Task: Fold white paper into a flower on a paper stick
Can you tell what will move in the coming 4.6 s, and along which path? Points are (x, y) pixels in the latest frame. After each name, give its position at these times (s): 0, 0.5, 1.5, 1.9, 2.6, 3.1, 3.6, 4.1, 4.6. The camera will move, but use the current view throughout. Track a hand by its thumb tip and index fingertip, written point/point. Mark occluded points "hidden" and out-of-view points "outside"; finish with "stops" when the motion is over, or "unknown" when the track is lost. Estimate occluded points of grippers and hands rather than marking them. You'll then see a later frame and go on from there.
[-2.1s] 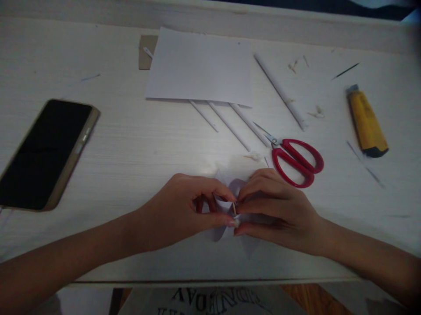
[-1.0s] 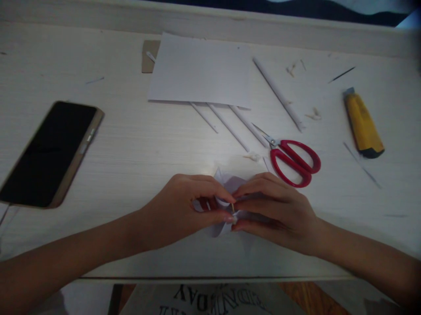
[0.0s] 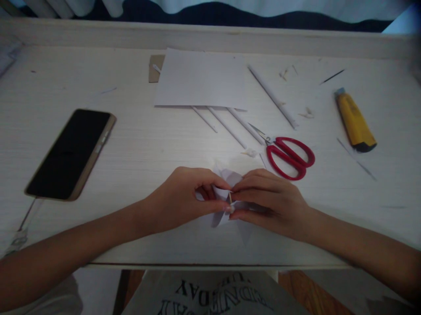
white folded paper flower: (227, 199) (228, 199) (227, 197) (226, 196) (229, 192) (234, 190) (237, 191) (237, 194) (238, 197)
left hand: (230, 208)/(231, 191) (230, 212)/(231, 194) (229, 207)/(227, 198) (230, 205)/(228, 196) (222, 202)/(229, 196) (230, 213)/(231, 195) (225, 201)/(233, 195) (226, 205)/(235, 202) (233, 227)/(235, 202)
right hand: (235, 219)/(233, 203) (235, 220)/(232, 203) (235, 215)/(229, 202) (235, 213)/(228, 202) (247, 209)/(235, 198) (244, 203)/(238, 199) (243, 210)/(240, 200) (238, 219)/(239, 199) (241, 215)/(240, 200)

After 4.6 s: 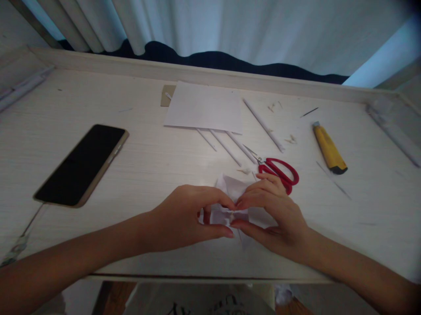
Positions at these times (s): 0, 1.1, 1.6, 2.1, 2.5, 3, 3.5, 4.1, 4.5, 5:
white folded paper flower: (235, 208) (225, 222) (227, 222) (228, 225) (228, 224) (228, 228) (230, 225) (235, 215) stops
left hand: (230, 235)/(232, 212) (225, 231)/(226, 217) (221, 232)/(227, 223) (222, 237)/(227, 226) (223, 240)/(227, 227) (225, 236)/(228, 221) (227, 233)/(228, 220) (229, 228)/(231, 220) (230, 226)/(231, 219) (231, 226)/(233, 216)
right hand: (237, 224)/(236, 211) (242, 199)/(235, 196) (240, 206)/(236, 207) (241, 210)/(228, 202) (244, 210)/(231, 207) (246, 211)/(227, 212) (247, 210)/(229, 209) (250, 207)/(244, 198) (248, 206)/(238, 200) (248, 203)/(241, 199)

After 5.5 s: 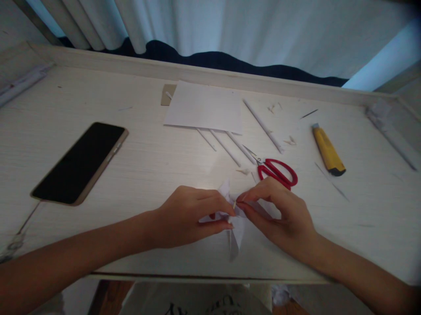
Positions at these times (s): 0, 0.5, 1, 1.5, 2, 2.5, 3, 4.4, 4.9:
white folded paper flower: (234, 216) (236, 219) (227, 218) (219, 227) (209, 228) (216, 224) (219, 215) (223, 202) (219, 205)
left hand: (227, 226)/(231, 219) (230, 231)/(233, 220) (225, 223)/(228, 215) (212, 220)/(222, 222) (195, 228)/(195, 208) (206, 240)/(199, 222) (214, 222)/(219, 192) (213, 178)/(218, 176) (214, 184)/(217, 184)
right hand: (247, 207)/(243, 202) (245, 209)/(241, 206) (262, 176)/(255, 173) (252, 211)/(233, 188) (252, 250)/(235, 239) (236, 248)/(228, 246) (236, 223)/(233, 220) (245, 185)/(234, 171) (228, 188)/(219, 184)

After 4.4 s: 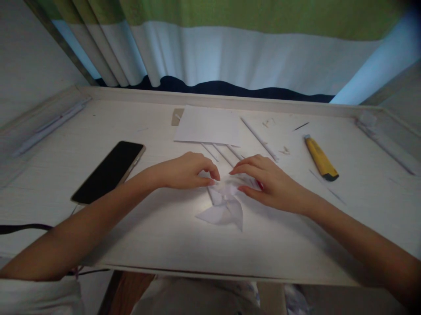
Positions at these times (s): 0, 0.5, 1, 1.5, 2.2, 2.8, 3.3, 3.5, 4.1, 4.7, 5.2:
white folded paper flower: (224, 203) (222, 207) (221, 206) (227, 182) (225, 195) (218, 195) (218, 194) (220, 190) (219, 191) (219, 195) (216, 196)
left hand: (215, 182)/(220, 182) (217, 188)/(219, 188) (215, 163)/(216, 162) (224, 179)/(230, 176) (225, 191)/(232, 190) (220, 189)/(226, 192) (216, 176)/(219, 176) (207, 183)/(204, 164) (210, 196)/(212, 197) (212, 198)/(216, 197) (212, 201)/(217, 204)
right hand: (242, 188)/(233, 177) (229, 192)/(222, 189) (234, 190)/(226, 191) (240, 173)/(234, 170) (239, 185)/(231, 179) (239, 192)/(222, 178) (227, 203)/(224, 180) (227, 194)/(227, 179) (226, 195)/(226, 179) (227, 191)/(227, 191) (226, 198)/(226, 199)

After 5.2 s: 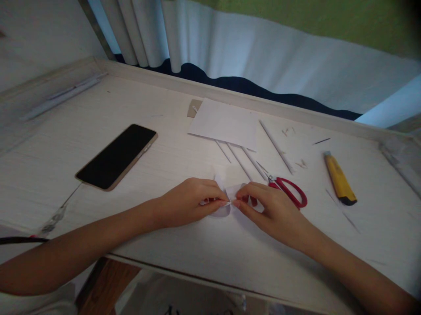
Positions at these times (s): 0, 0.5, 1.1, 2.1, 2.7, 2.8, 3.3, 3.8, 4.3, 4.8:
left hand: (225, 205)/(228, 208) (223, 205)/(225, 209) (221, 201)/(225, 204) (226, 205)/(227, 209) (226, 206)/(229, 209) (227, 206)/(229, 208) (226, 205)/(229, 205) (229, 205)/(230, 206) (234, 219)/(228, 201) (237, 216)/(235, 200)
right hand: (239, 204)/(238, 204) (239, 202)/(238, 206) (240, 202)/(240, 205) (238, 206)/(239, 211) (240, 205)/(238, 204) (239, 205)/(238, 204) (239, 205)/(239, 202) (238, 209)/(236, 207) (234, 210)/(242, 201) (236, 209)/(247, 193)

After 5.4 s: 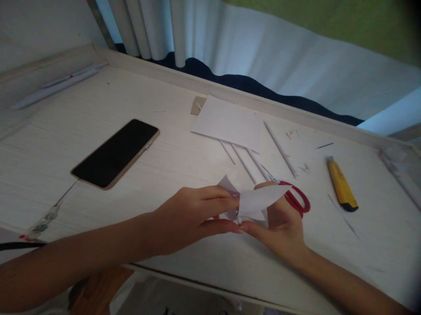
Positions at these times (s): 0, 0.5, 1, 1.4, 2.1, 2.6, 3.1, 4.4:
white folded paper flower: (245, 205) (244, 203) (236, 202) (234, 200) (228, 209) (224, 211) stops
left hand: (238, 230)/(241, 211) (235, 220)/(239, 208) (225, 208)/(231, 210) (222, 202)/(230, 202) (225, 210)/(226, 214) (223, 211)/(221, 218) (222, 212)/(221, 216) (221, 216)/(226, 217)
right hand: (241, 224)/(249, 203) (242, 218)/(249, 202) (237, 223)/(239, 207) (240, 212)/(239, 203) (234, 211)/(235, 207) (230, 210)/(230, 208) stops

